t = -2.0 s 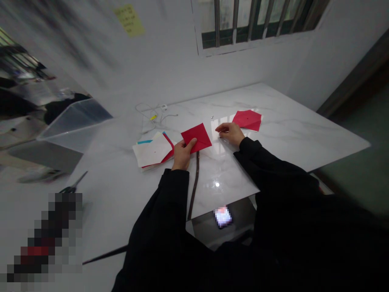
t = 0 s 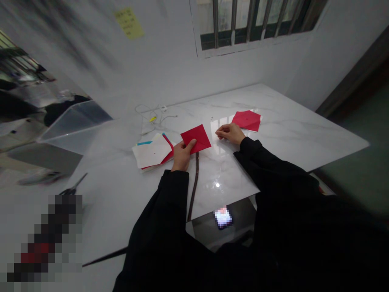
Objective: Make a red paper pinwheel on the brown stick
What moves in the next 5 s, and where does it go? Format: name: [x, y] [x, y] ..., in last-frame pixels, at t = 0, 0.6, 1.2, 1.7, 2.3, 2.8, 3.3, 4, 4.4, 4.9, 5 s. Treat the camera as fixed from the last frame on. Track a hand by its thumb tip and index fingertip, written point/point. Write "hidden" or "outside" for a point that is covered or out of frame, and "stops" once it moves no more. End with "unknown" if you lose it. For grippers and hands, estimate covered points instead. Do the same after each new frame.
small metal pin: [216, 132] [213, 131] [201, 141] [201, 142] [201, 142] [201, 141] [201, 140] hidden hidden hidden hidden
right hand: [216, 133]/[216, 134] [212, 129]/[215, 128] [202, 141]/[201, 141] [201, 142]/[201, 142] [202, 142]/[202, 142] [201, 141]/[202, 142] [200, 141]/[202, 140] [199, 141]/[201, 132] stops

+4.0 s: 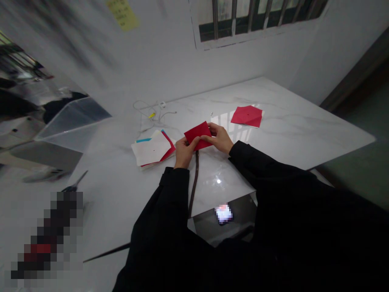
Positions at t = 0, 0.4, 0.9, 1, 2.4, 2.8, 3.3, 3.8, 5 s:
red paper square: [199, 135] [199, 135] [199, 137] [199, 136] [212, 130] [210, 137] stops
brown stick: [196, 178] [196, 178] [196, 178] [196, 178] [196, 178] [188, 170] [191, 169] stops
left hand: [201, 136]/[198, 135] [200, 137]/[198, 134] [201, 137]/[198, 135] [200, 137]/[198, 135] [200, 146]/[196, 139] [196, 140]/[194, 135] [203, 143]/[202, 139] stops
right hand: [198, 137]/[201, 128] [198, 137]/[202, 130] [199, 137]/[202, 130] [199, 138]/[202, 131] [212, 133]/[212, 128] [210, 140]/[210, 136] stops

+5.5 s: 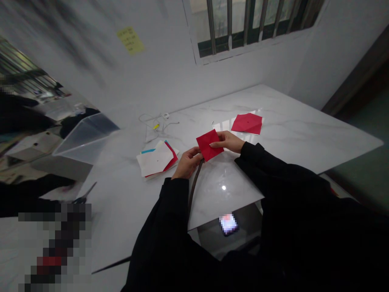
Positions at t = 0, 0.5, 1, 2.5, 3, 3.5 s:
red paper square: [210, 145] [213, 139] [198, 131] stops
brown stick: [194, 180] [195, 178] [192, 172] stops
left hand: [205, 154]/[205, 149] [206, 157]/[207, 148] [198, 152]/[196, 147] [197, 151]/[195, 145] stops
right hand: [210, 148]/[208, 142] [212, 140]/[212, 132] [213, 136]/[215, 128] [211, 138]/[219, 148] [218, 130]/[219, 135] [205, 152]/[211, 159]

